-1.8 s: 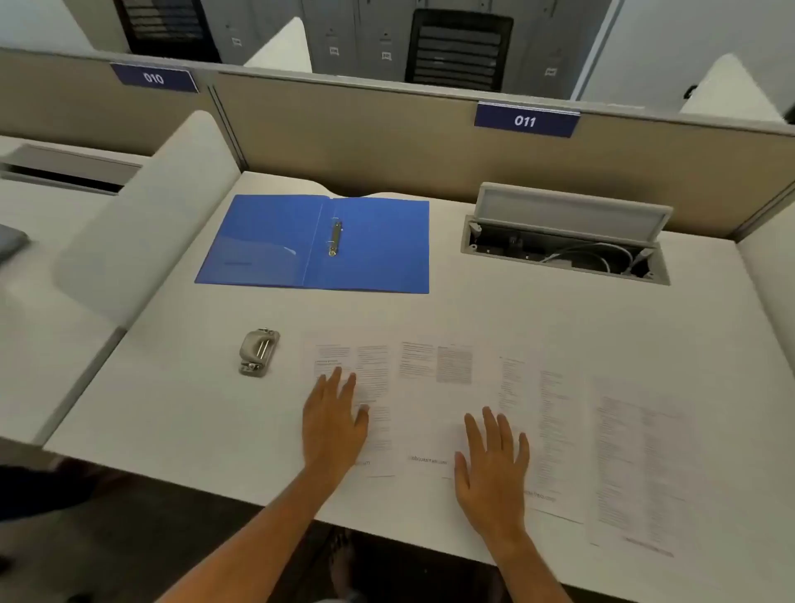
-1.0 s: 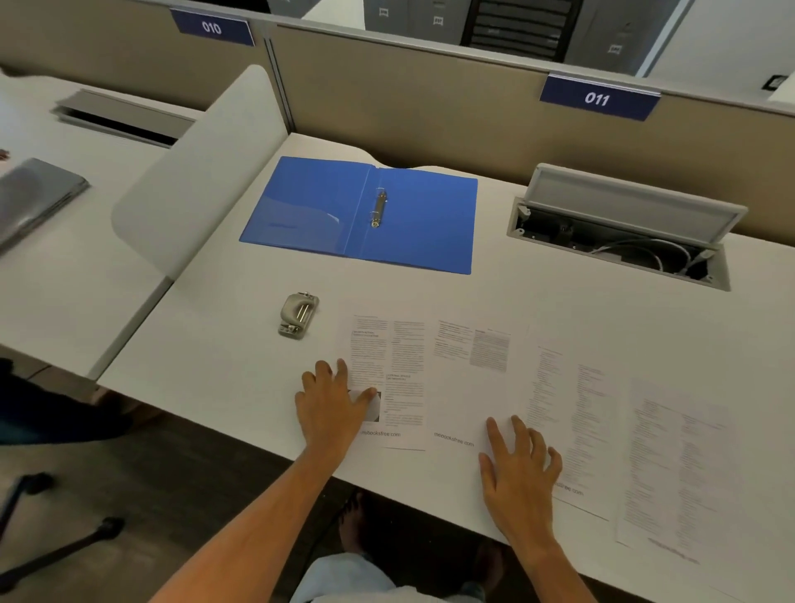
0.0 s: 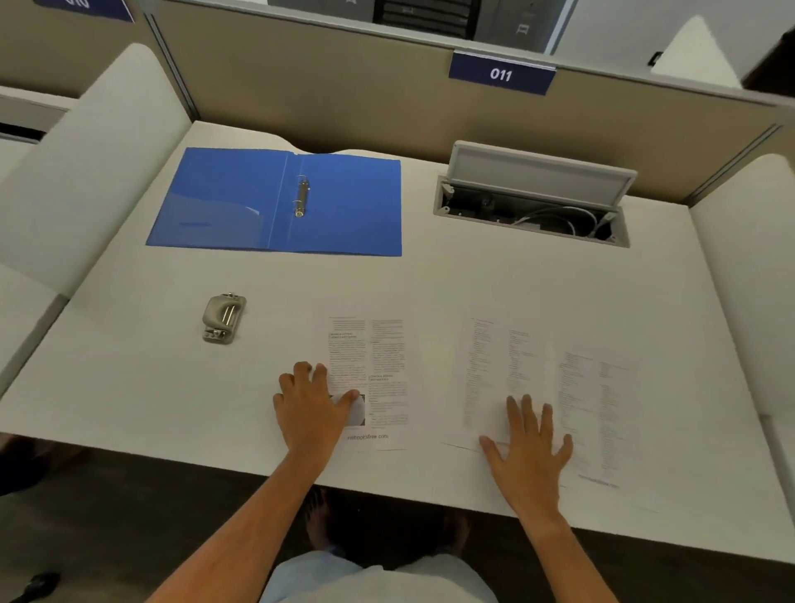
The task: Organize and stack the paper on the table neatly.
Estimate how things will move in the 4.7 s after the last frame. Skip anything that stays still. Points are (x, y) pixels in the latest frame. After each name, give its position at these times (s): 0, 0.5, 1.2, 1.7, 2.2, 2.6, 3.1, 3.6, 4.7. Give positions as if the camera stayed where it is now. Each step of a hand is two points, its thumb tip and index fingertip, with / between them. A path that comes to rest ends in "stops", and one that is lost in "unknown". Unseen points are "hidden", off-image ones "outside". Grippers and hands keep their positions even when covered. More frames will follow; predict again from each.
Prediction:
printed sheet with a photo: (365, 375) (388, 375) hidden hidden hidden hidden hidden hidden hidden
printed sheet with two sparse text columns: (497, 379) (452, 374) (420, 378) (481, 395) hidden hidden hidden hidden hidden
printed sheet with two dense index columns: (599, 420) (599, 420) (606, 416) (558, 404) (528, 409) (515, 407) (513, 406) (514, 392) (496, 338)
left hand: (355, 391)/(322, 376) (384, 389)/(351, 368) (405, 386)/(366, 360) (480, 403)/(437, 374) (485, 382)/(457, 380) (499, 388)/(456, 378) (500, 390)/(463, 377) (492, 375)/(486, 369) (435, 344)/(434, 341)
right hand: (484, 436)/(512, 402) (453, 434)/(463, 401) (567, 444)/(608, 415) (541, 448)/(551, 407) (512, 451)/(514, 410) (532, 450)/(540, 408) (530, 446)/(539, 404) (532, 418)/(543, 382) (538, 363)/(539, 364)

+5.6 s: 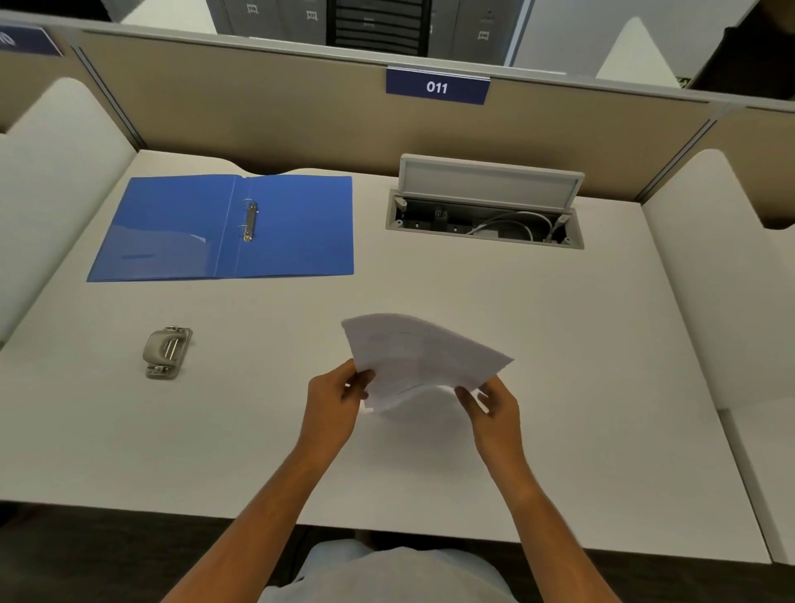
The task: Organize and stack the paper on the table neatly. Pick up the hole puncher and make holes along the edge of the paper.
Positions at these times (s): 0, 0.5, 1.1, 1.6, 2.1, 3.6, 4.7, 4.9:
printed sheet with two dense index columns: (420, 357) (408, 319) (414, 352) (414, 351) (424, 351) (357, 353) (394, 382) (400, 381)
small grey hole puncher: (166, 352) (166, 352) (166, 352) (166, 352) (166, 352) (162, 332) (310, 375) (314, 378)
left hand: (367, 372)/(375, 364) (385, 377)/(388, 366) (346, 364)/(345, 351) (352, 367)/(348, 348) (365, 365)/(360, 347) (179, 325)/(172, 341) (309, 363)/(308, 347) (314, 366)/(315, 351)
right hand: (459, 387)/(462, 365) (462, 385)/(463, 364) (471, 366)/(476, 364) (475, 382)/(477, 376) (477, 392)/(476, 386) (384, 341)/(383, 332) (422, 363)/(420, 355) (427, 363)/(426, 355)

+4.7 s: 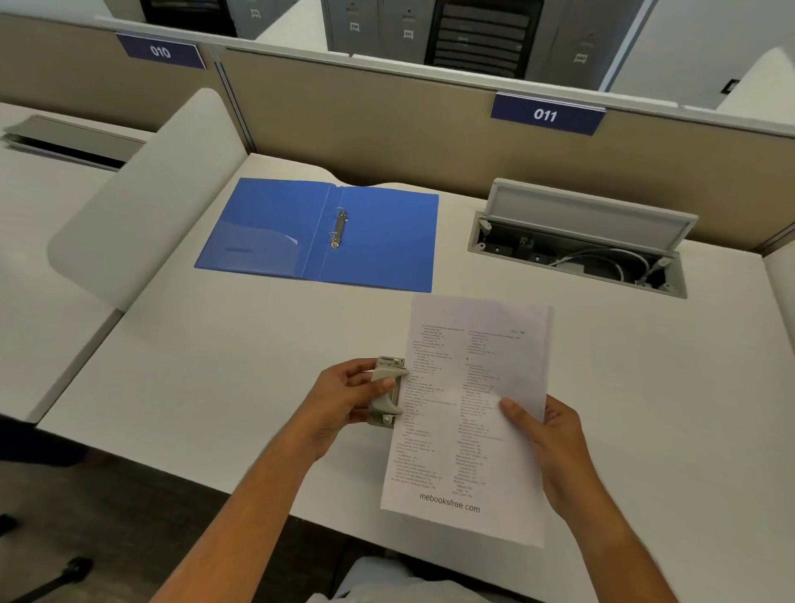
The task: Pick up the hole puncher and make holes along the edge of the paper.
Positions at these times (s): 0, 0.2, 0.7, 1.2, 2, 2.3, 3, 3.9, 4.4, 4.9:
printed sheet with two dense index columns: (472, 415) (478, 415) (479, 415) (476, 413) (465, 409) (461, 407) (463, 402) (479, 400) (481, 395) (484, 390)
small grey hole puncher: (388, 392) (391, 396) (392, 397) (398, 401) (387, 395) (383, 391) (383, 387) (400, 381) stops
left hand: (391, 381)/(389, 363) (396, 385)/(395, 368) (396, 386)/(394, 365) (405, 390)/(399, 368) (395, 381)/(394, 365) (392, 374)/(395, 363) (388, 378)/(394, 358) (408, 391)/(398, 356) (398, 410)/(390, 370) (399, 402)/(391, 360)
right hand: (505, 401)/(502, 392) (510, 402)/(508, 392) (513, 401)/(509, 397) (510, 401)/(508, 395) (497, 395)/(495, 390) (497, 386)/(490, 379) (490, 401)/(481, 378) (506, 402)/(501, 387) unknown

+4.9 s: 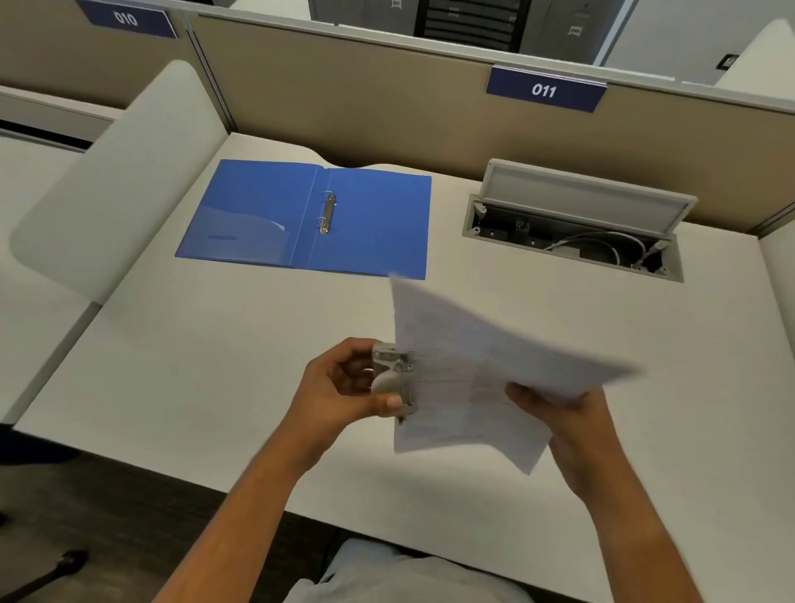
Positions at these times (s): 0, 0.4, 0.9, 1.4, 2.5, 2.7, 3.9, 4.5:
printed sheet with two dense index columns: (484, 385) (471, 391) (469, 403) (468, 403) (467, 398) stops
small grey hole puncher: (393, 380) (392, 382) (393, 388) (391, 388) (391, 387) (390, 387) (388, 386) (331, 375)
left hand: (396, 400)/(387, 356) (394, 369)/(393, 348) (395, 369)/(401, 358) (393, 367)/(400, 358) (394, 372)/(400, 355) (393, 371)/(397, 355) (390, 368)/(397, 355) (330, 357)/(336, 348)
right hand: (514, 393)/(507, 367) (499, 387)/(495, 362) stops

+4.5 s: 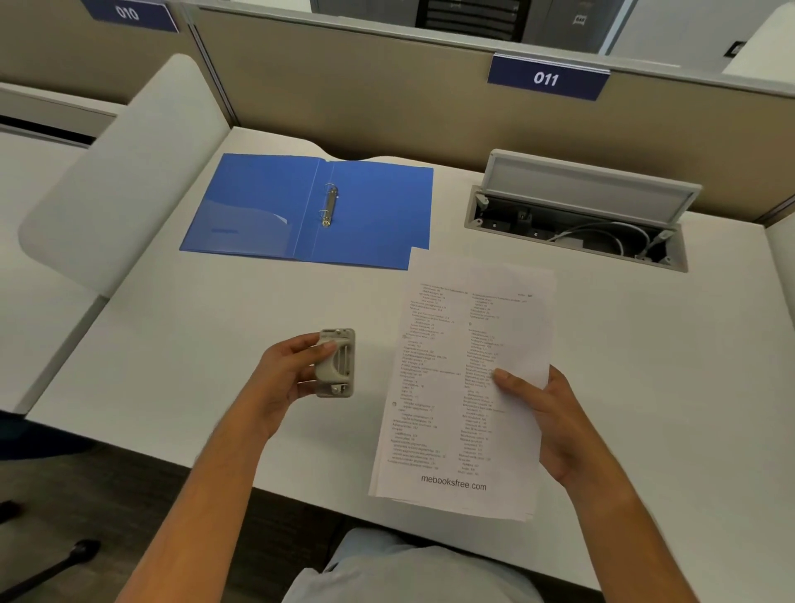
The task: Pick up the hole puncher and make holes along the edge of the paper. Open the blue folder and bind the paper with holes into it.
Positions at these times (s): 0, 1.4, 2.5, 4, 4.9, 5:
printed sheet with two dense index columns: (467, 380) (469, 382) (431, 339) (388, 277) (476, 318) (491, 332)
small grey hole puncher: (334, 363) (227, 344) (231, 351) stops
blue ring binder folder: (314, 210) (314, 210) (314, 210) (314, 210) (359, 277) (372, 288)
left hand: (333, 346)/(339, 337) (236, 332)/(227, 331) (360, 316)/(363, 307) (293, 213)/(292, 210) (371, 283)/(373, 284) (384, 295)/(384, 295)
right hand: (496, 373)/(492, 354) (481, 372)/(488, 367) (461, 334)/(452, 318) (409, 278)/(414, 271) (496, 319)/(508, 310) (512, 330)/(522, 323)

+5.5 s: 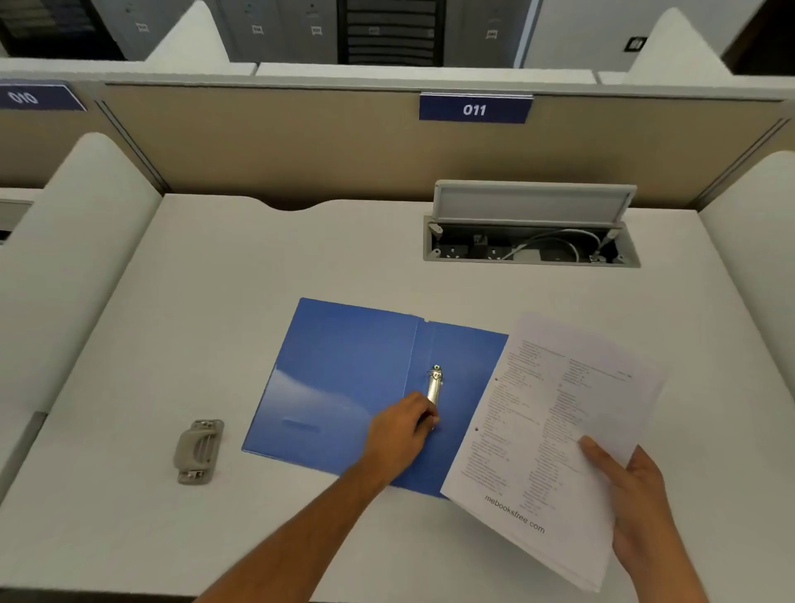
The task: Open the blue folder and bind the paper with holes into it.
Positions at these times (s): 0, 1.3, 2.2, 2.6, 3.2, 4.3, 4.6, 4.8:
printed sheet with two dense index columns: (554, 443) (553, 430) (498, 397) (500, 395) (498, 403) (492, 401) stops
left hand: (434, 415)/(430, 414) (431, 420)/(425, 398) (425, 418)/(424, 415) (445, 412)/(442, 404) (445, 413)/(438, 406) (431, 416)/(430, 411) (376, 400)/(364, 386) (367, 407)/(345, 386)
right hand: (583, 442)/(584, 422) (578, 429)/(578, 410) (525, 381)/(529, 364) (526, 381)/(529, 363) (520, 387)/(530, 370) (451, 414)/(451, 409) (519, 429)/(556, 430) (515, 420)/(543, 425)

